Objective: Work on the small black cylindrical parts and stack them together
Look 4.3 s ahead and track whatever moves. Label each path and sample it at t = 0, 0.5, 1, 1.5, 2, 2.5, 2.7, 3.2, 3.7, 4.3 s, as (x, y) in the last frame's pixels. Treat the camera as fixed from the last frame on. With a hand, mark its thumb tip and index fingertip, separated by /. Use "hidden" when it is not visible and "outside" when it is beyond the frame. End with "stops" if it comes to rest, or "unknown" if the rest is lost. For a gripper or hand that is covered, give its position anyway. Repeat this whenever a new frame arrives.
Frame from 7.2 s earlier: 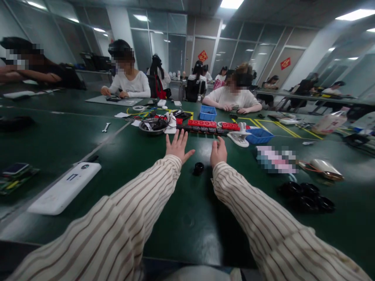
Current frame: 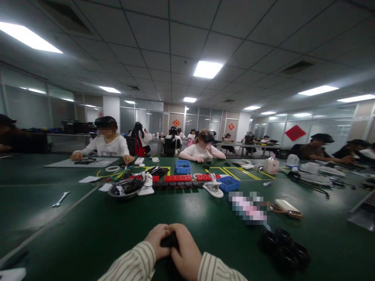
small black cylindrical part: (170, 242) (174, 239) (173, 249) (174, 243) (173, 247) (172, 251) (172, 251) (172, 248) (170, 250) (172, 239)
left hand: (170, 250)/(174, 239) (172, 248)/(173, 235) (174, 258)/(177, 243) (172, 253)/(173, 243) (174, 259)/(176, 238) (171, 259)/(175, 248) (172, 259)/(178, 245) (173, 258)/(176, 246) (168, 254)/(175, 247) (168, 246)/(173, 236)
right hand: (177, 251)/(167, 230) (174, 235)/(174, 234) (173, 251)/(168, 246) (173, 242)/(173, 239) (172, 245)/(172, 233) (173, 250)/(170, 250) (174, 251)/(169, 248) (169, 244)/(176, 241) (173, 254)/(165, 251) (168, 237)/(171, 231)

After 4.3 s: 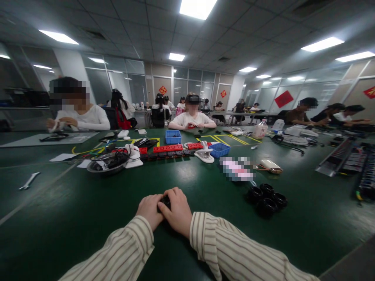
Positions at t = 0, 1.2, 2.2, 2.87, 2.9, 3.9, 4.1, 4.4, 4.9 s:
left hand: (161, 210)/(166, 201) (162, 214)/(162, 211) (163, 213)/(163, 205) (166, 213)/(167, 202) (165, 213)/(167, 202) (165, 213)/(164, 199) (163, 212)/(163, 203) (163, 217)/(165, 209) (164, 214)/(165, 205)
right hand: (160, 203)/(163, 198) (159, 207)/(160, 208) (163, 205)/(161, 203) (159, 205)/(162, 201) (160, 205)/(162, 201) (163, 203)/(159, 195) (164, 203)/(159, 198) (168, 216)/(158, 212) (161, 210)/(163, 203)

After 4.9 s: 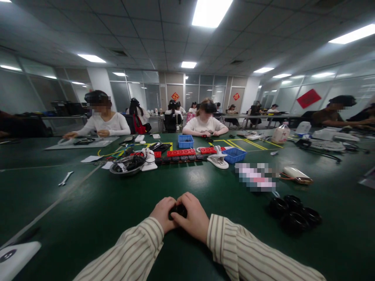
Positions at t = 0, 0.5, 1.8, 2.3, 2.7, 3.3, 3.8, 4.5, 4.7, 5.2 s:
left hand: (178, 219)/(179, 210) (178, 225)/(181, 212) (180, 230)/(181, 202) (176, 224)/(174, 221) (181, 226)/(180, 210) (178, 224)/(175, 218) (182, 224)/(179, 210) (177, 224)/(175, 220) (179, 224)/(180, 213) (178, 222)/(178, 214)
right hand: (175, 215)/(177, 208) (181, 220)/(176, 223) (177, 213)/(177, 201) (177, 222)/(173, 226) (177, 215)/(174, 207) (177, 219)/(174, 219) (177, 212)/(177, 209) (179, 220)/(174, 223) (178, 216)/(174, 212) (180, 213)/(177, 213)

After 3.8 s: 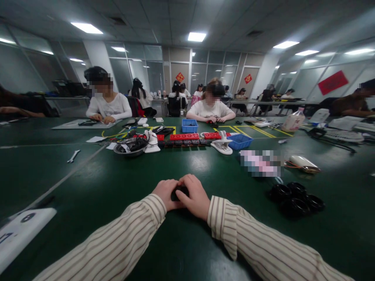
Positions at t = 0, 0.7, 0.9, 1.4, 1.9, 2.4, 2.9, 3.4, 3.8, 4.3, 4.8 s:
left hand: (184, 202)/(181, 190) (179, 202)/(177, 198) (181, 203)/(182, 193) (180, 201)/(180, 193) (178, 201)/(183, 192) (179, 199)/(181, 191) (179, 202)/(184, 190) (180, 200)/(181, 192) (176, 202)/(180, 196) (182, 204)/(180, 191) (178, 203)/(177, 199)
right hand: (179, 192)/(179, 189) (181, 198)/(176, 201) (180, 195)/(176, 192) (182, 193)/(179, 193) (181, 199)/(175, 200) (181, 194)/(180, 190) (182, 198)/(176, 198) (178, 193)/(181, 190) (181, 199)/(176, 201) (178, 192)/(180, 188) (182, 196)/(176, 200)

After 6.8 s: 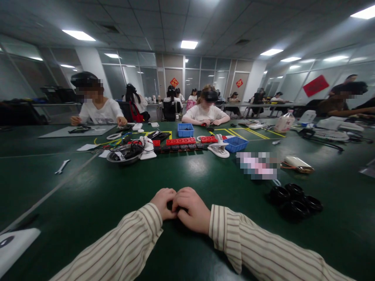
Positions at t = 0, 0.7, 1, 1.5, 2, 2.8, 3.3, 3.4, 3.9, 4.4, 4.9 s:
small black cylindrical part: (175, 206) (178, 204) (174, 205) (179, 202) (176, 206) (178, 204) (179, 203) (180, 200) (177, 207) (178, 202) (178, 190)
left hand: (177, 213)/(176, 207) (179, 211)/(178, 204) (175, 212)/(177, 206) (182, 214)/(179, 199) (175, 212)/(177, 206) (178, 211)/(178, 204) (182, 214)/(183, 196) (183, 213)/(182, 197) (179, 212)/(180, 205) (180, 210)/(179, 199) (179, 196)/(180, 190)
right hand: (182, 212)/(175, 215) (176, 203)/(178, 203) (180, 210)/(173, 214) (174, 204)/(177, 195) (180, 208)/(174, 208) (176, 203)/(176, 201) (175, 203)/(178, 195) (173, 203)/(180, 192) (179, 206)/(174, 206) (174, 204)/(178, 196) (179, 189)/(176, 188)

